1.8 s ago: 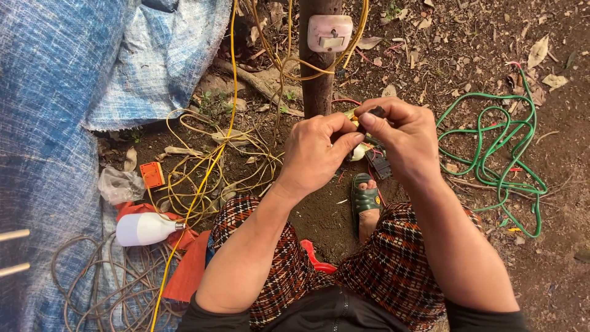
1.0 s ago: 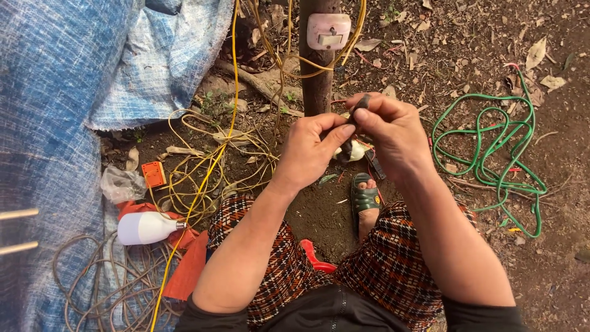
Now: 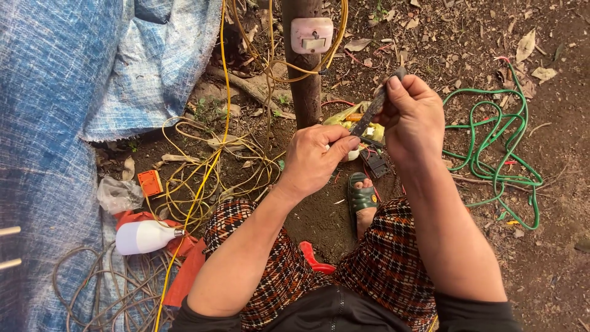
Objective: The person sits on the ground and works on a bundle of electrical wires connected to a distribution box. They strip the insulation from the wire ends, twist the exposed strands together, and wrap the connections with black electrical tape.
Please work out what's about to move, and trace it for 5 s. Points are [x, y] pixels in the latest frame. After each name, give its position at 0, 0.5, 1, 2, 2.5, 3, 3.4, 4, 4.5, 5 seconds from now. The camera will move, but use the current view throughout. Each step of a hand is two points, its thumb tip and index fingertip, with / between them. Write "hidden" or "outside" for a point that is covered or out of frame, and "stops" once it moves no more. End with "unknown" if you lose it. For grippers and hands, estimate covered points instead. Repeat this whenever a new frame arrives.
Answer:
black electrical tape strip: [376, 104] [357, 107] [365, 114] [338, 107] [335, 110] [325, 110] [334, 117] [328, 115] [349, 121] [361, 116]
left hand: [355, 137]/[351, 155] [363, 132]/[353, 100] [353, 129]/[363, 136] [332, 117]/[336, 118] [333, 118]/[336, 122] [323, 113]/[330, 115] [335, 122]/[341, 122] [326, 123]/[336, 119] [335, 139]/[348, 128] [363, 132]/[367, 150]
right hand: [396, 77]/[392, 85] [355, 108]/[356, 109] [369, 104]/[374, 114] [342, 118]/[344, 113] [342, 114]/[343, 115] [348, 112]/[343, 117] [333, 121]/[335, 117] [345, 102]/[333, 122] [351, 108]/[349, 114] [363, 99]/[367, 115]

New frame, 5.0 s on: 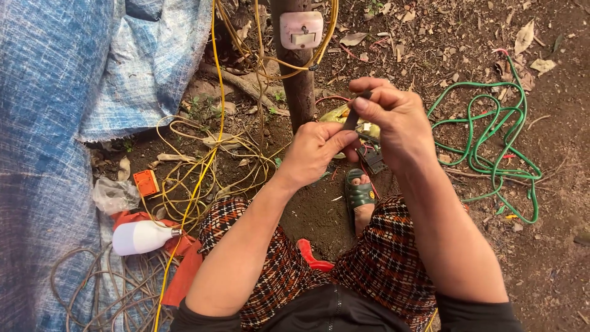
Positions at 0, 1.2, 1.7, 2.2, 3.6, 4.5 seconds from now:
black electrical tape strip: [353, 116] [352, 123] [417, 76] [364, 118] [363, 110] [358, 105]
left hand: [356, 132]/[360, 151] [367, 140]/[363, 114] [362, 166]/[355, 179] [372, 131]/[367, 117] [364, 132]/[363, 144] [350, 135]/[343, 91]
right hand: [354, 99]/[359, 115] [355, 122]/[356, 126] [463, 37]/[460, 50] [374, 116]/[374, 115] [358, 110]/[360, 121] [366, 96]/[369, 98]

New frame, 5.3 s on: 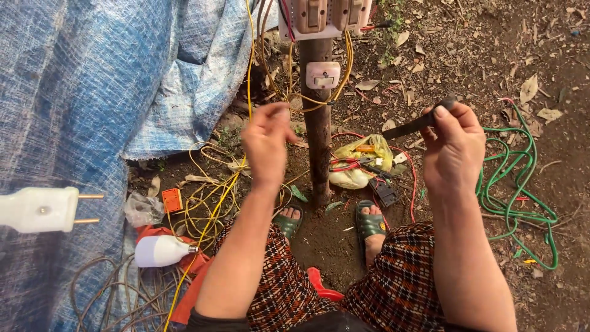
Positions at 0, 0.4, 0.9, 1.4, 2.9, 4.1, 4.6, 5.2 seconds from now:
black electrical tape strip: [419, 122] [403, 126] [370, 119] [332, 117] [293, 103] [257, 109] [277, 110] [283, 98]
grey cable with red and black wires: [287, 17] [287, 17] [278, 4] [271, 46] [262, 43] [266, 43] [265, 47] [259, 37]
left hand: [289, 116]/[289, 112] [248, 68]/[264, 78] [298, 68]/[289, 53] [292, 114]/[291, 103] [281, 111]/[279, 106] [280, 118]/[285, 110] [278, 121]/[279, 117] [279, 108]/[270, 97]
right hand: [442, 110]/[447, 106] [413, 119]/[416, 115] [367, 120]/[362, 114] [337, 122]/[325, 108] [306, 112]/[297, 115] [294, 91]/[265, 72] [261, 100]/[255, 106] [298, 102]/[294, 99]

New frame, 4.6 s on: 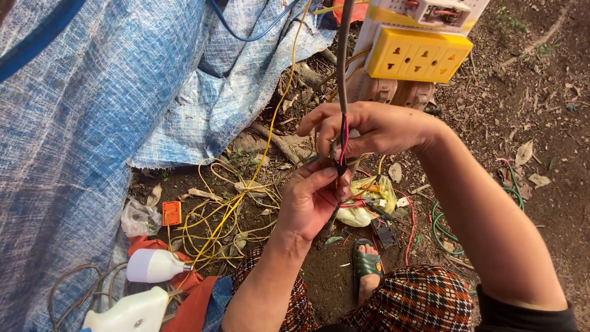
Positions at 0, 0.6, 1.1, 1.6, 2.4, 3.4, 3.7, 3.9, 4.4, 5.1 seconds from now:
black electrical tape strip: [338, 164] [341, 150] [340, 151] [328, 154] [330, 162] [327, 151] [333, 159] [335, 158] stops
grey cable with red and black wires: [344, 109] [343, 99] [340, 101] [337, 105] [332, 107] [328, 96] [336, 98] [341, 95] [336, 97] [348, 102]
left hand: [332, 170]/[334, 166] [337, 159]/[329, 147] [336, 163]/[334, 157] [329, 168]/[334, 165] [323, 170]/[327, 166] [316, 151]/[321, 145] [318, 150]/[325, 148] [322, 150]/[329, 151] [334, 160]/[334, 154] [338, 167]/[340, 164]
right hand: [331, 158]/[323, 161] [354, 156]/[350, 152] [352, 143]/[336, 146] [321, 130]/[312, 123] [331, 161]/[324, 158] [338, 157]/[340, 156] [346, 172]/[349, 173] [349, 173]/[347, 172] [348, 164]/[342, 165] [356, 157]/[350, 129]

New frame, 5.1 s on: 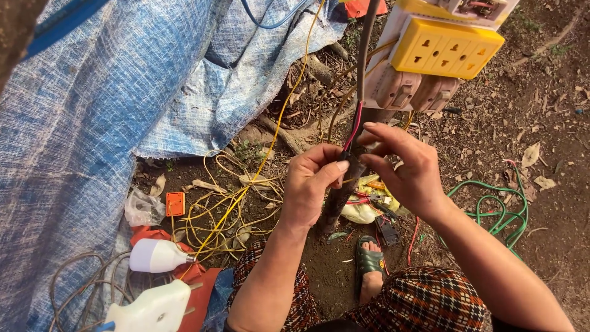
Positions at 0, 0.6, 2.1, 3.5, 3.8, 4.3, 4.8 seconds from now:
black electrical tape strip: [348, 155] hidden [350, 161] [369, 173] [364, 156] [363, 158] [363, 165]
grey cable with red and black wires: [360, 98] [375, 100] [364, 103] [374, 104] [373, 104] [379, 106] [381, 106]
left hand: [347, 164]/[349, 161] [354, 167]/[357, 159] [349, 175]/[349, 173] [358, 161]/[359, 162] [355, 162]/[359, 163] [358, 166]/[364, 167] [360, 168]/[368, 165]
right hand: [365, 154]/[361, 126] [354, 164]/[347, 159] [350, 161]/[342, 154] [378, 190]/[377, 202] [389, 156]/[385, 148] [378, 147]/[363, 151] [364, 174]/[362, 177]

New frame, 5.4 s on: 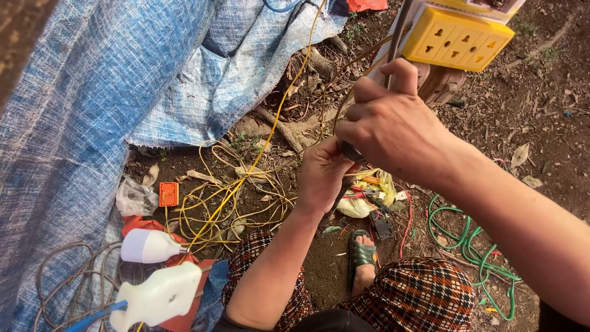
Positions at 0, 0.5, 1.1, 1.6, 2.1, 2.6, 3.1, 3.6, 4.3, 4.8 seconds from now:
black electrical tape strip: [349, 151] [344, 148] [338, 143] [355, 146] [385, 150] [374, 153] [376, 159] [355, 160] [336, 112] [341, 129]
grey cable with red and black wires: [391, 57] [402, 40] [364, 86] [373, 89] [404, 95] [395, 96] [397, 95] [396, 89] [389, 59] [367, 78]
left hand: [358, 153]/[360, 151] [362, 147]/[366, 148] [339, 162]/[347, 159] [356, 149]/[353, 138] [376, 147]/[384, 150] [370, 154]/[377, 156] [370, 159]/[378, 155] [359, 161]/[369, 154] [354, 135]/[342, 121] [338, 135]/[344, 129]
right hand: [337, 143]/[353, 137] [337, 124]/[356, 118] [348, 143]/[327, 110] [357, 148]/[364, 150] [385, 160]/[393, 166] [392, 146]/[399, 132] [382, 160]/[386, 162] [349, 152]/[351, 139] [330, 104]/[341, 95] [371, 123]/[360, 100]

